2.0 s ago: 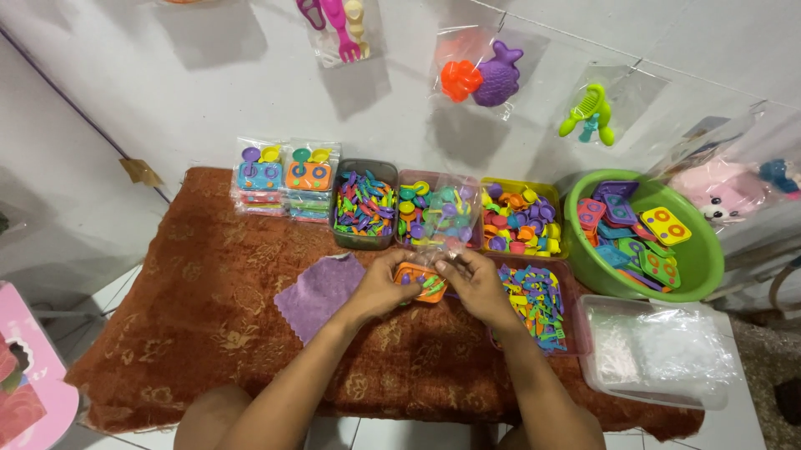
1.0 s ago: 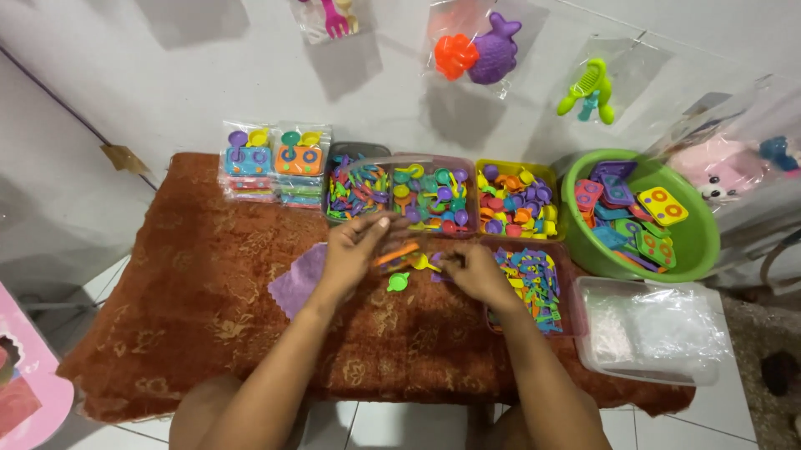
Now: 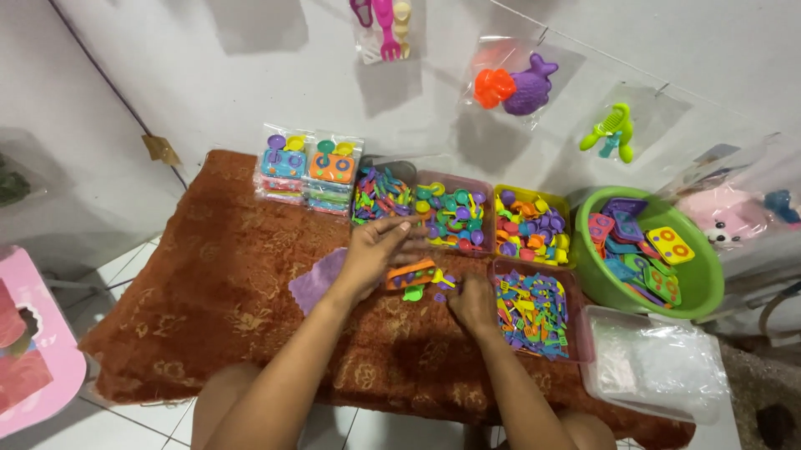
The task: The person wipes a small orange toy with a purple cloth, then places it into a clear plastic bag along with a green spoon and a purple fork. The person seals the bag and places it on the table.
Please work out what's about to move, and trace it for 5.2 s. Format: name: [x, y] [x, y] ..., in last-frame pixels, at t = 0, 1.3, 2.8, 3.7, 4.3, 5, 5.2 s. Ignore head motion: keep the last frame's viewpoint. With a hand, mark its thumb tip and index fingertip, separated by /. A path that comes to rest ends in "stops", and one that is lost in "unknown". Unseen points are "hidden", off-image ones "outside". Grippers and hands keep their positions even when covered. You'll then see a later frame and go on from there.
orange toy stove with small pieces: [411, 274] [439, 335] [438, 326] [438, 327] [439, 323] [436, 310] [448, 293]
clear plastic bag: [398, 230] [452, 293] [451, 291] [453, 295] [452, 296] [450, 276] [459, 264]
purple toy utensils: [444, 290] [503, 243] [484, 257] [471, 279] [466, 287] [456, 268] [466, 263]
left hand: [407, 226]/[417, 219] [454, 303]/[467, 296] [459, 292]/[471, 287] [453, 301]/[464, 288] [460, 293]/[462, 292] [450, 286]/[447, 267] [448, 304]/[445, 273]
right hand: [454, 293]/[461, 288] [518, 250]/[524, 232] [495, 257]/[491, 242] [476, 272]/[469, 262] [474, 283]/[470, 269] [470, 259]/[463, 251] [475, 250]/[471, 241]

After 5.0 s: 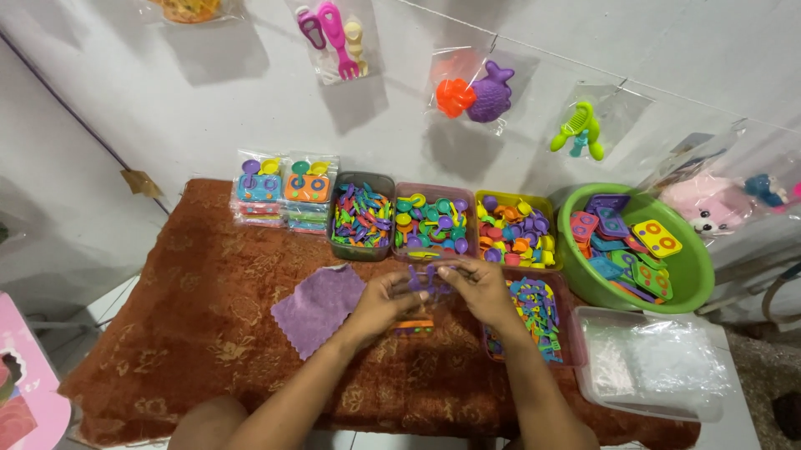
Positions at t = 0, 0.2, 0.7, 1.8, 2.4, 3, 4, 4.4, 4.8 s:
orange toy stove with small pieces: [414, 325] [424, 306] [424, 348] [413, 294] [416, 297] [420, 308] [428, 305] [431, 302] [434, 304]
clear plastic bag: [425, 289] [433, 276] [439, 289] [387, 246] [389, 251] [421, 258] [432, 247] [437, 243] [435, 250]
purple toy utensils: [428, 281] [437, 275] [443, 279] [391, 254] [404, 266] [409, 276] [424, 279] stops
left hand: [427, 299]/[424, 280] [427, 317]/[423, 286] [436, 331]/[439, 321] [419, 273]/[416, 264] [406, 267]/[404, 243] [419, 292]/[417, 271] [423, 295]/[419, 284] [427, 295]/[423, 288] [430, 298]/[428, 288]
right hand: [442, 271]/[436, 263] [445, 261]/[441, 253] [459, 253]/[455, 244] [426, 293]/[428, 275] [429, 293]/[427, 275] [432, 285]/[433, 277] [427, 288]/[433, 279] [429, 279]/[436, 274] [431, 275]/[436, 274]

